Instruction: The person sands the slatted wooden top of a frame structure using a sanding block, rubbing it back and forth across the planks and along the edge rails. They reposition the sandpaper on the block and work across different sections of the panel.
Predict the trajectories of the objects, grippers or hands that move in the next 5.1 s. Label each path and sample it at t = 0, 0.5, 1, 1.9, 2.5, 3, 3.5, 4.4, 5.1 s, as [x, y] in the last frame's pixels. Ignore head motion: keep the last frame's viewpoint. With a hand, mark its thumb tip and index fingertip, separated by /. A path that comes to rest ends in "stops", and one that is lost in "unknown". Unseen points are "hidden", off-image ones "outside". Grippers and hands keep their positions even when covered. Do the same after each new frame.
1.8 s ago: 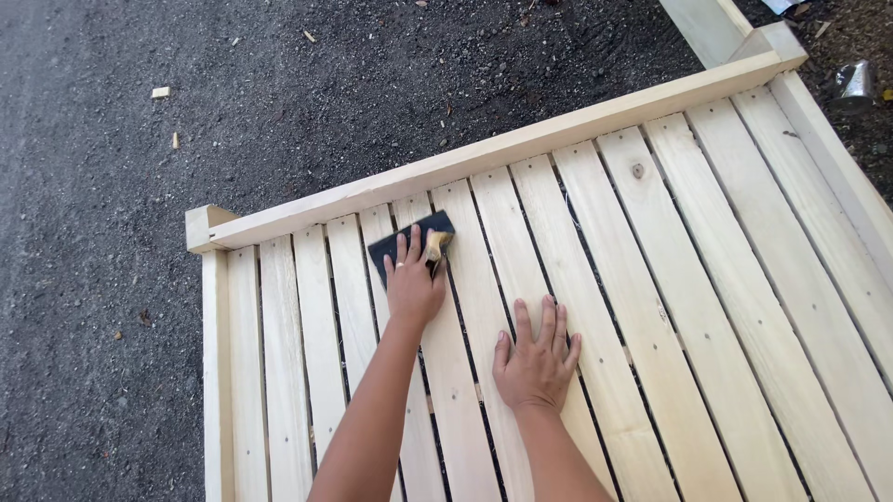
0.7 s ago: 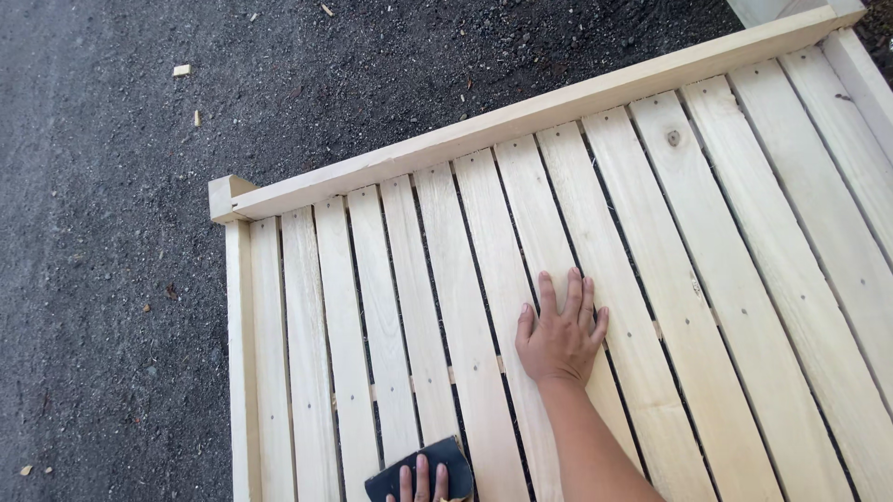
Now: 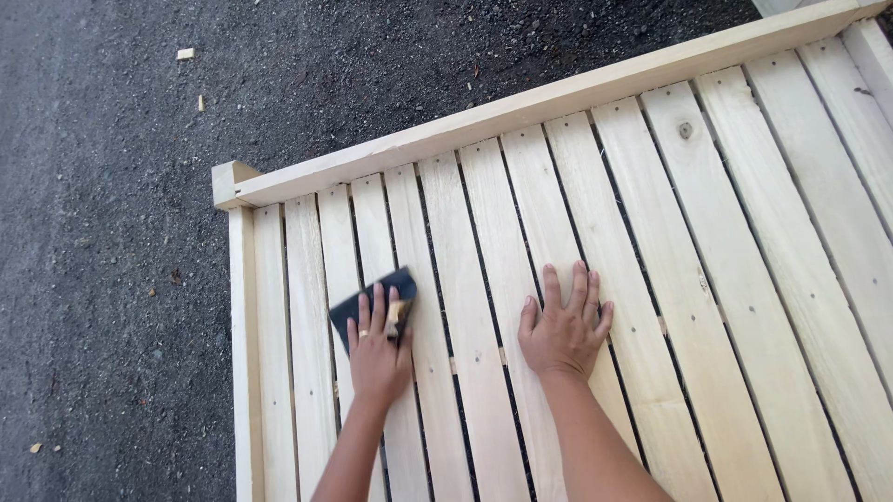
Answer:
folded black sandpaper with tan backing: [373, 311] [385, 255] [448, 450] [475, 477] [442, 238] [438, 291] [447, 368] [460, 448] [394, 380]
left hand: [410, 328]/[393, 287] [420, 269]/[405, 228] [489, 471]/[474, 416] [510, 480]/[500, 432] [473, 255]/[468, 216] [470, 309]/[459, 267] [480, 392]/[471, 346] [492, 460]/[488, 412] [429, 399]/[420, 355]

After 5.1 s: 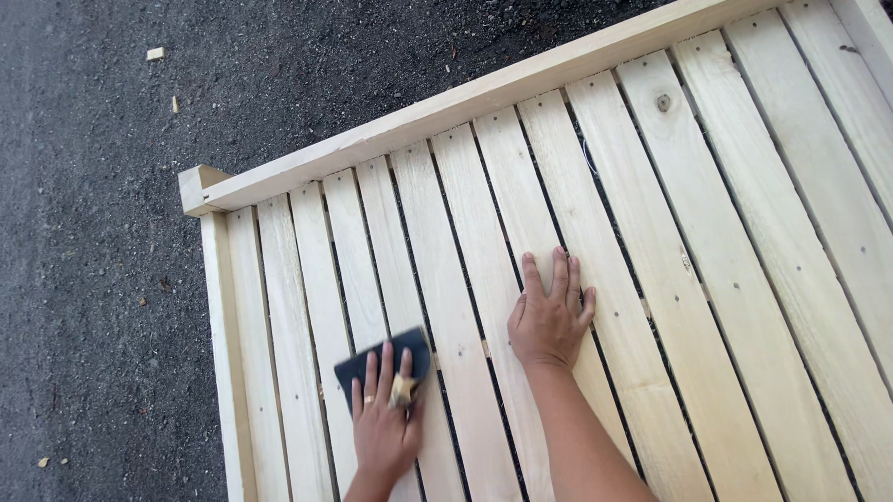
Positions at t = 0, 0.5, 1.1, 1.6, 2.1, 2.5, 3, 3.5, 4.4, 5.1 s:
folded black sandpaper with tan backing: [384, 372] [336, 250] [408, 456] [376, 233] [410, 335] [393, 235] [428, 360] [428, 360] [415, 335] [367, 324]
left hand: [421, 388]/[409, 345] [377, 265]/[361, 226] [439, 448]/[434, 407] [413, 250]/[401, 209] [445, 362]/[436, 320] [444, 244]/[415, 208] [304, 340]/[269, 318] [326, 333]/[295, 306] [331, 336]/[302, 308] [334, 342]/[303, 314]
right hand: [526, 296]/[528, 255] [530, 293]/[533, 253] [531, 289]/[533, 250] [530, 289]/[533, 249] [534, 284]/[536, 247] [537, 280]/[539, 244] [547, 265]/[549, 230] [501, 297]/[528, 250] [448, 365]/[413, 316] [388, 352]/[356, 295]

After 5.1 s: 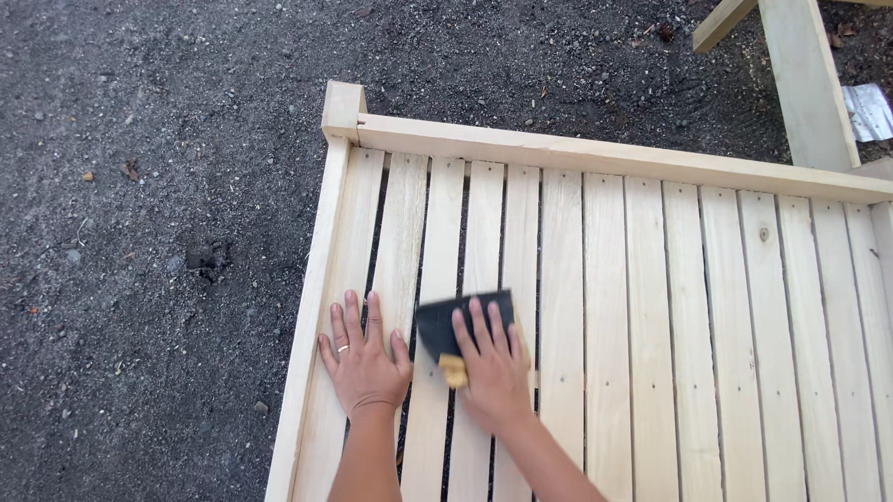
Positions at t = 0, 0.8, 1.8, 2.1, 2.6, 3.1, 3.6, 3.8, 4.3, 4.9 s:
folded black sandpaper with tan backing: [466, 333] [463, 362] [550, 327] [543, 324] [530, 338] [527, 342] [491, 332] [500, 325] [477, 305] [480, 248]
right hand: [462, 365]/[457, 301] [460, 386]/[456, 327] [549, 340]/[551, 343] [543, 348]/[555, 339] [516, 362]/[542, 340] [527, 368]/[551, 330] [483, 357]/[504, 310] [497, 353]/[512, 305] [486, 321]/[496, 288] [494, 284]/[493, 246]

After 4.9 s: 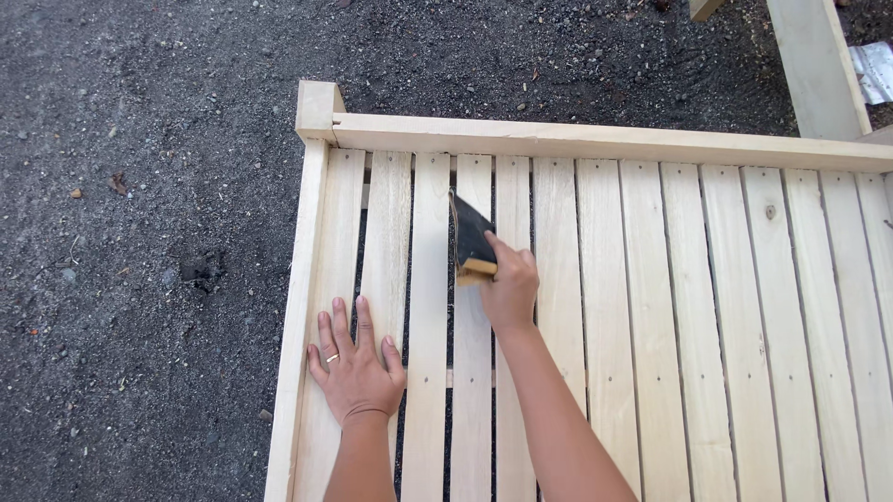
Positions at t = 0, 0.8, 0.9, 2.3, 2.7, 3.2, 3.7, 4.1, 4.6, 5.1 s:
folded black sandpaper with tan backing: [473, 240] [483, 317] [478, 263] [469, 341] [466, 323] [466, 270] [467, 197] [466, 330] [461, 319] [458, 367]
right hand: [491, 276]/[487, 237] [497, 335]/[494, 297] [494, 307]/[490, 270] [490, 354]/[484, 315] [481, 341]/[484, 303] [486, 292]/[484, 257] [494, 236]/[486, 204] [491, 357]/[487, 319] [490, 345]/[483, 304] [478, 397]/[475, 333]

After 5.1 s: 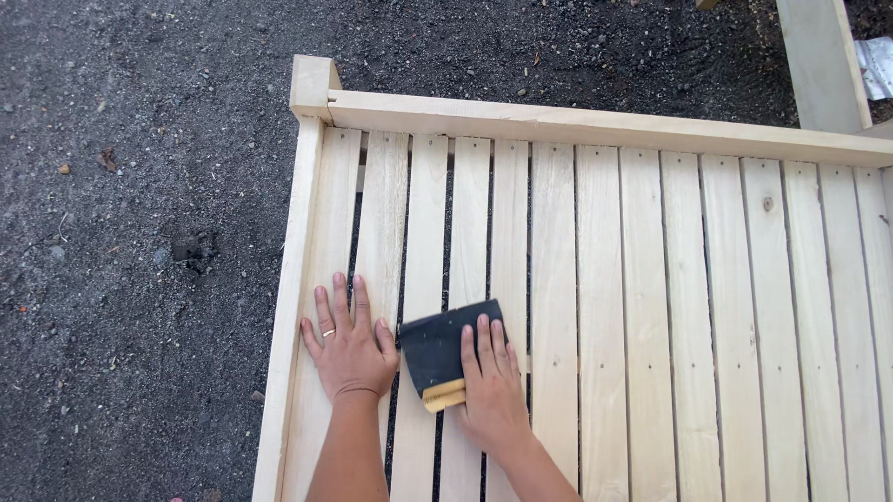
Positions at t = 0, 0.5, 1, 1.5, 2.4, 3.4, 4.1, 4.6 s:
folded black sandpaper with tan backing: [451, 351] [439, 284] [425, 178] [472, 388] [579, 280] [551, 194] [396, 324] [366, 179]
left hand: [379, 324]/[356, 277] [378, 323]/[356, 277] [378, 322]/[357, 277] [381, 314]/[360, 273] [416, 287]/[381, 242] [507, 156]/[543, 143] [434, 342]/[416, 293] [410, 206]/[391, 161]
right hand: [470, 382]/[469, 318] [449, 321]/[445, 261] [417, 221]/[422, 162] [474, 418]/[471, 354] [614, 317]/[599, 259] [605, 217]/[584, 176] [520, 213]/[511, 204] [450, 212]/[443, 193]

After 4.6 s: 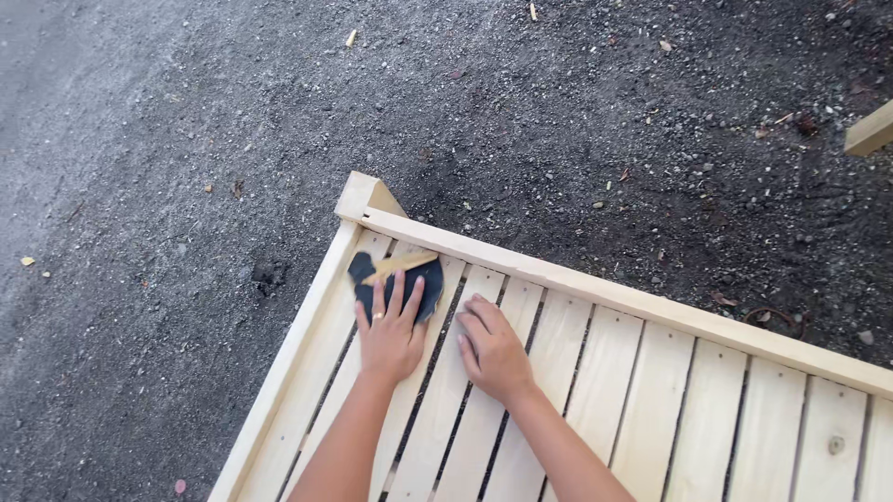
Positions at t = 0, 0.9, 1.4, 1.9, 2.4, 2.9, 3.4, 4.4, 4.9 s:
folded black sandpaper with tan backing: [396, 284] [382, 291] [376, 309] [299, 355] [297, 350] [301, 322] [333, 286] [303, 313] [305, 333]
left hand: [430, 319]/[424, 273] [402, 331]/[404, 295] [400, 345]/[395, 309] [333, 369]/[304, 327] [316, 362]/[294, 336] [292, 337]/[289, 325] [336, 315]/[321, 291] [328, 337]/[308, 311] [329, 339]/[307, 313]
right hand: [464, 337]/[462, 317] [483, 332]/[472, 319] [481, 328]/[471, 315] [485, 325]/[474, 312] stops

